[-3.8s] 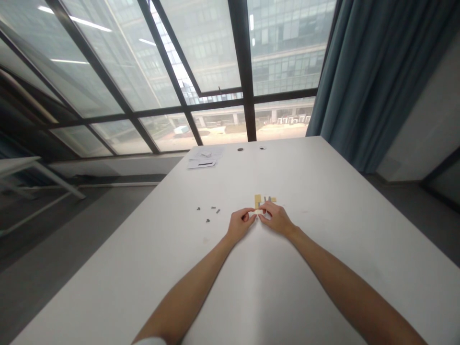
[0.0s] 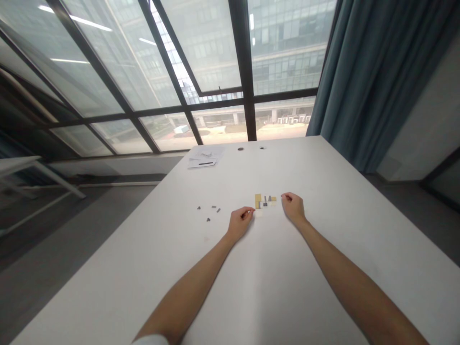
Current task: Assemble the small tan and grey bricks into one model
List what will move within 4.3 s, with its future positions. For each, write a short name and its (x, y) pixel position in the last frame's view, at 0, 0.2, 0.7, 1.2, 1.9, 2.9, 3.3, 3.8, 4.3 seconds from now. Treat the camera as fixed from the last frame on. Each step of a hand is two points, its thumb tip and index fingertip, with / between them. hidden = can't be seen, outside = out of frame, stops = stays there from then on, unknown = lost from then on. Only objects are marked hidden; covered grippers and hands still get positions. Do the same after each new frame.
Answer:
narrow grey brick: (213, 206) (213, 206) (213, 206) (213, 206) hidden (227, 203) (255, 216) stops
left hand: (252, 212)/(254, 212) (252, 212)/(255, 212) (252, 212)/(254, 212) (237, 205)/(238, 207) (215, 206)/(211, 209) (225, 205)/(225, 205) (253, 217)/(254, 216) stops
right hand: (283, 196)/(281, 199) (283, 196)/(281, 199) (282, 197)/(280, 199) (282, 197)/(280, 199) (282, 197)/(280, 199) (281, 197)/(279, 199) (265, 211)/(262, 210) (261, 218)/(259, 219) (262, 217)/(260, 217)

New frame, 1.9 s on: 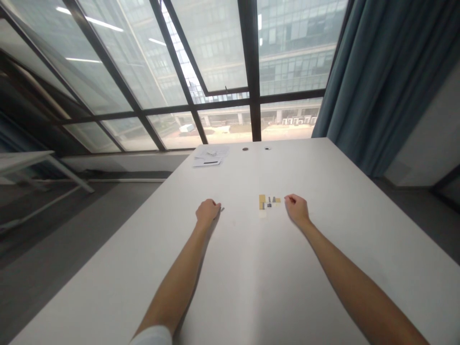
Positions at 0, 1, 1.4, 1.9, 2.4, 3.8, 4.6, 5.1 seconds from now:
narrow grey brick: hidden (232, 202) (260, 216) (262, 218) (262, 216) (271, 209) stops
left hand: (219, 204)/(216, 208) (229, 204)/(229, 204) (257, 217)/(258, 216) (259, 220)/(260, 218) (259, 219)/(260, 218) (251, 212)/(256, 210) stops
right hand: (287, 198)/(285, 201) (286, 198)/(284, 200) (269, 212)/(267, 211) (265, 218)/(264, 219) (266, 217)/(265, 217) (274, 210)/(274, 213) (273, 209)/(274, 213) (274, 206)/(275, 210)

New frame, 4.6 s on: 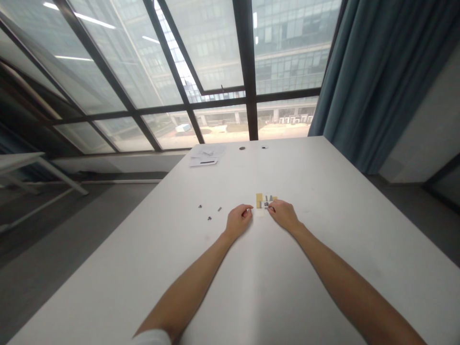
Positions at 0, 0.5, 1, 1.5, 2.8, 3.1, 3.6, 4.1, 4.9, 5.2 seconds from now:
narrow grey brick: (219, 208) (219, 208) (219, 208) (219, 208) (219, 208) (219, 208) (219, 209) (226, 205) (257, 215) (258, 215)
left hand: (248, 212)/(253, 210) (248, 212)/(253, 210) (247, 212)/(252, 211) (248, 211)/(252, 212) (236, 205)/(238, 207) (215, 206)/(215, 205) (216, 213)/(215, 211) (224, 208)/(223, 208) (254, 218)/(255, 217) (255, 218)/(256, 217)
right hand: (270, 208)/(271, 211) (271, 205)/(272, 209) (285, 194)/(282, 201) (284, 195)/(283, 203) (283, 196)/(282, 204) (283, 196)/(282, 204) (283, 196)/(282, 204) (283, 196)/(283, 204) (261, 217)/(260, 215) (262, 216)/(262, 218)

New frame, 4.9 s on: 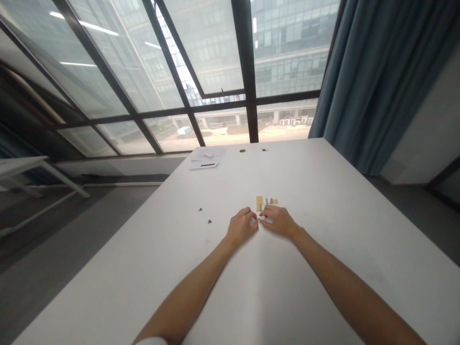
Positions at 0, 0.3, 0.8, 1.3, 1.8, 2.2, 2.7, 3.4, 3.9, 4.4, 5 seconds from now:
narrow grey brick: (258, 218) (259, 219) (259, 217) (259, 218) (259, 219) (259, 218) (259, 218) (267, 211) stops
right hand: (262, 220)/(261, 218) (263, 219)/(262, 221) (263, 218)/(263, 220) (264, 219)/(263, 220) (263, 219)/(262, 220) (263, 218)/(262, 220) (263, 218)/(263, 220) (268, 212)/(267, 213) (273, 208)/(272, 209) (271, 213)/(272, 216) (274, 213)/(276, 216)

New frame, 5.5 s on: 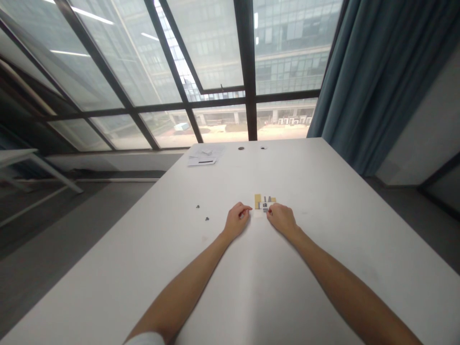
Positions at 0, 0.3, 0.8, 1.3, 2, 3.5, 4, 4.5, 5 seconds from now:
left hand: (247, 212)/(252, 211) (247, 212)/(253, 211) (247, 211)/(253, 211) (247, 212)/(253, 211) (247, 212)/(253, 211) (247, 212)/(252, 212) (240, 205)/(245, 205) (193, 205)/(193, 205) (199, 208)/(198, 208)
right hand: (270, 211)/(271, 215) (269, 211)/(271, 214) (267, 211)/(270, 213) (267, 210)/(270, 213) (268, 211)/(270, 213) (288, 197)/(287, 204) stops

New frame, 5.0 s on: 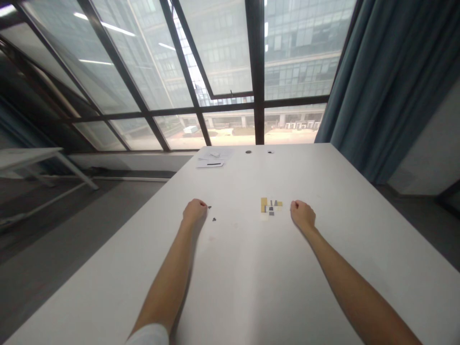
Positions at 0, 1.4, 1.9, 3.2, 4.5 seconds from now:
small grey angled brick: (209, 207) (213, 207) (250, 209) (267, 222) (279, 213)
left hand: (207, 209)/(206, 209) (212, 208)/(212, 209) (245, 212)/(247, 210) (264, 225)/(265, 224) (259, 218)/(262, 218)
right hand: (294, 203)/(294, 209) (294, 202)/(293, 209) (295, 202)/(293, 209) (270, 224)/(268, 225) (282, 214)/(281, 214)

